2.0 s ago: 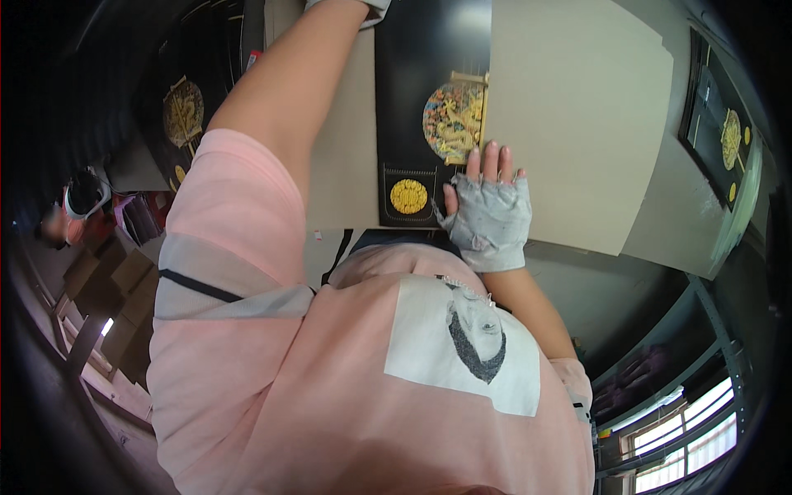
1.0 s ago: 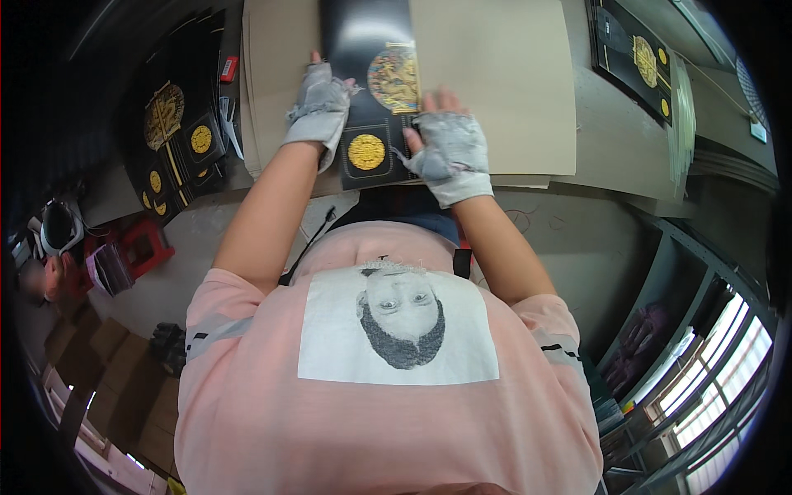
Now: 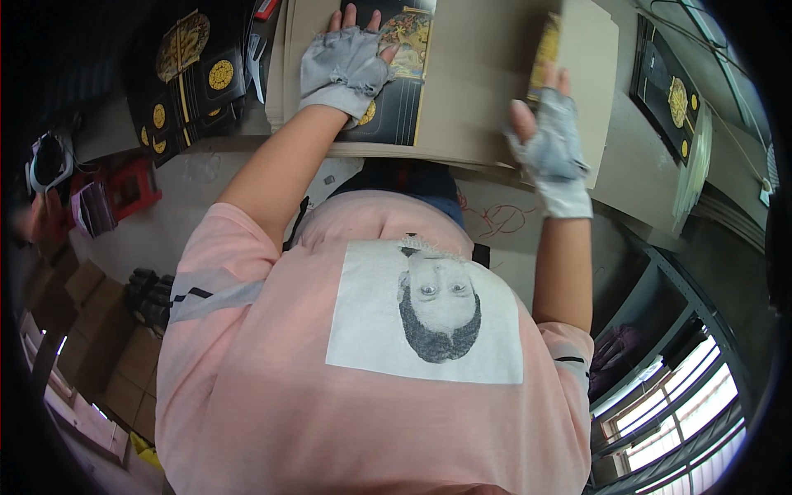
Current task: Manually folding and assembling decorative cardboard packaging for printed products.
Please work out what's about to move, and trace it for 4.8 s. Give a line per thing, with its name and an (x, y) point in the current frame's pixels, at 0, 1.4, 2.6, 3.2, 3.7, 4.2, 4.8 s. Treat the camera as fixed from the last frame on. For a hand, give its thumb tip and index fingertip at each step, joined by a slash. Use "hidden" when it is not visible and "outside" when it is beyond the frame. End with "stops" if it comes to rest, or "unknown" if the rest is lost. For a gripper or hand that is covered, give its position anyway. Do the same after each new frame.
black and gold printed cardboard sheet: (452, 56) (431, 50) (432, 31) (440, 42) (433, 45) outside (192, 43)
right hand: (503, 106)/(549, 65) (436, 98)/(446, 55) outside (453, 87)/(466, 41) (487, 132)/(516, 121) (442, 20)/(442, 3) (493, 70)/(522, 51)

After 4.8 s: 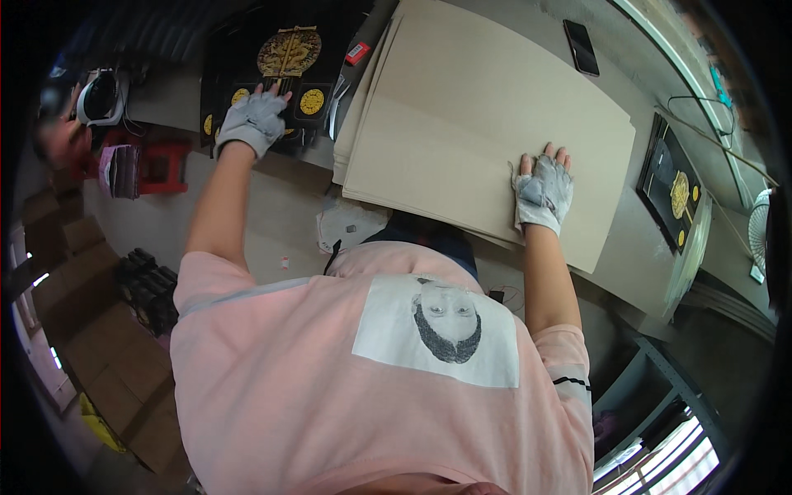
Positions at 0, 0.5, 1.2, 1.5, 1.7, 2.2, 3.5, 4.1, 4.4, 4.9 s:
black and gold printed cardboard sheet: (483, 130) (483, 130) (497, 132) (495, 133) (501, 137) (519, 145) (518, 152) (518, 153) (516, 160) (508, 168)
left hand: (272, 126)/(290, 94) (388, 109)/(373, 88) (383, 100)/(373, 105) (367, 88)/(370, 88) (383, 91)/(378, 55) (478, 140)/(464, 94) (481, 150)/(473, 101) (476, 104)/(472, 66) (494, 124)/(490, 82) unknown

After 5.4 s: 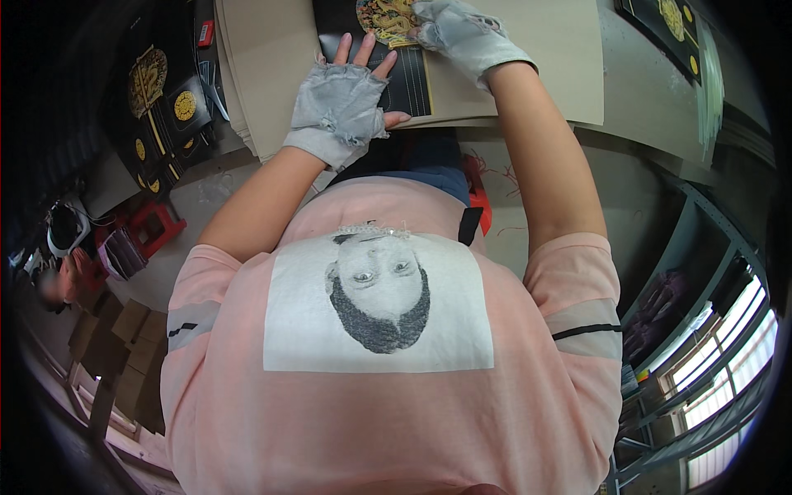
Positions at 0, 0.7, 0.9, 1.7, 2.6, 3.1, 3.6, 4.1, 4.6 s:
right hand: (413, 24)/(414, 17) (414, 26)/(422, 24) (413, 30)/(420, 24) (418, 39)/(425, 18) (428, 55)/(441, 54) (419, 76)/(435, 85) (418, 69)/(429, 78) (415, 65)/(432, 80) (420, 55)/(435, 68)

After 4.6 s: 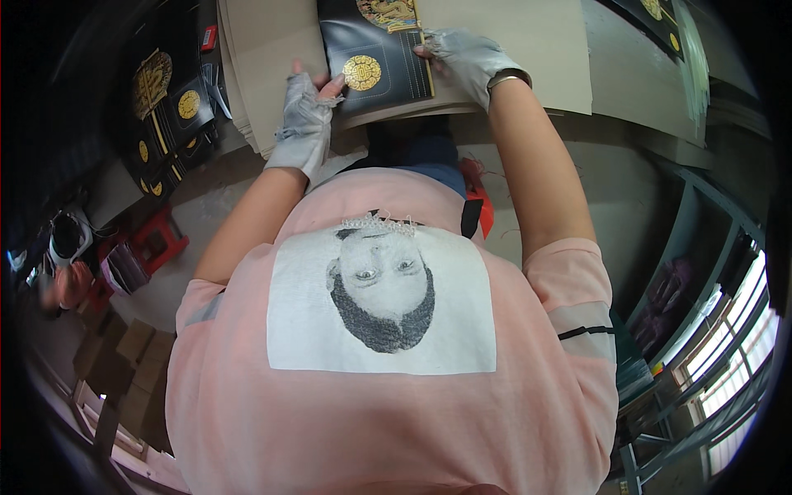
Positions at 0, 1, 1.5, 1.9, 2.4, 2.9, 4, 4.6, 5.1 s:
left hand: (345, 81)/(306, 60) (354, 107)/(334, 76) (382, 110)/(396, 77) (382, 110)/(395, 86) (381, 113)/(396, 92) (356, 96)/(366, 68) (368, 112)/(379, 92) stops
right hand: (412, 49)/(427, 60) (411, 61)/(430, 71) (411, 61)/(429, 68) (411, 67)/(425, 61) (415, 68)/(423, 59) (417, 66)/(426, 66) (416, 63)/(425, 50) (413, 64)/(423, 50) (422, 67)/(428, 52)

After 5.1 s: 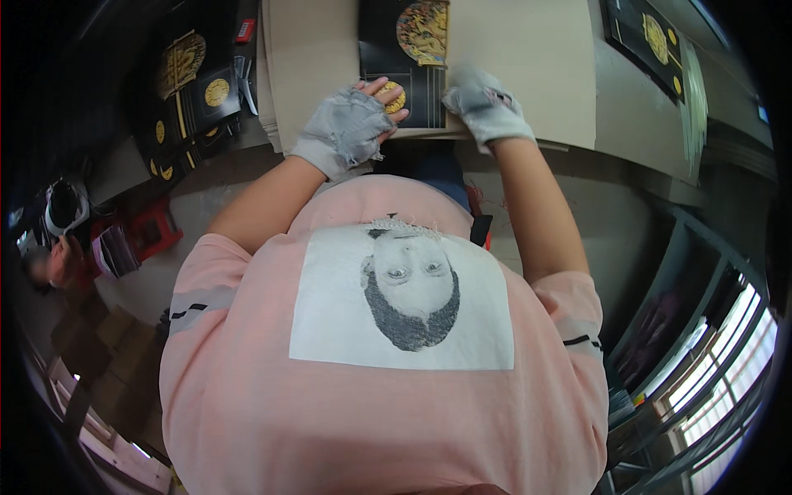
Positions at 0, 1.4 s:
left hand: (389, 128)/(401, 112) outside
right hand: (447, 92)/(454, 79) (404, 117)/(413, 79)

